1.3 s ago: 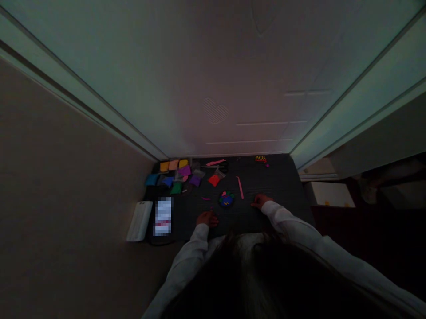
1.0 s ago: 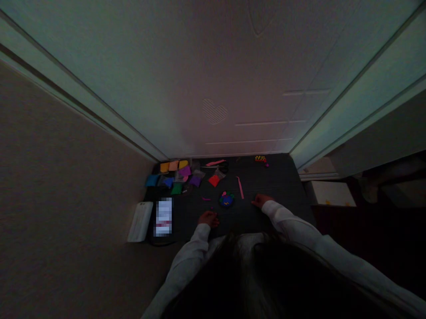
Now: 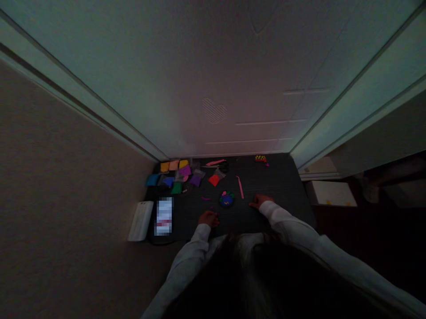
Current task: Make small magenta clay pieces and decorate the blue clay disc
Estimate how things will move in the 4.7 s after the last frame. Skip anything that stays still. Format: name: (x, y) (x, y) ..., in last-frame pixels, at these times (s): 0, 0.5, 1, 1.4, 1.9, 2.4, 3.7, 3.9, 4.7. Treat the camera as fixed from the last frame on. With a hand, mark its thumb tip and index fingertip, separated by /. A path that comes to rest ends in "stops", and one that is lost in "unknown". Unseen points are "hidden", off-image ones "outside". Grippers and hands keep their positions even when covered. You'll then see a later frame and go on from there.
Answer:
small magenta clay piece: (250, 205) (255, 198) (251, 201) (251, 202) (253, 201) (251, 202) (251, 202) (252, 206) (253, 205)

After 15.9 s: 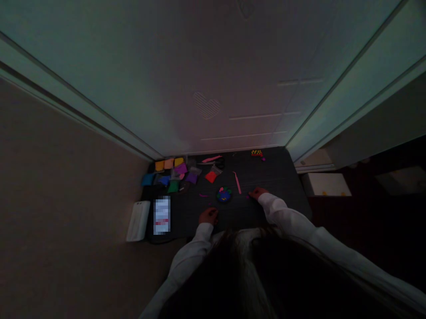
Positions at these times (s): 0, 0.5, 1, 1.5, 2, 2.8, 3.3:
left hand: (218, 211)/(217, 211) (221, 204)/(220, 203) (240, 201)/(239, 204) (240, 201)/(240, 201) (243, 201)/(243, 204) (242, 201)/(246, 208) (236, 198)/(247, 207)
right hand: (250, 194)/(254, 195) (253, 193)/(255, 194) (256, 196)/(256, 195) (255, 199)/(254, 198) (250, 206)/(249, 204) stops

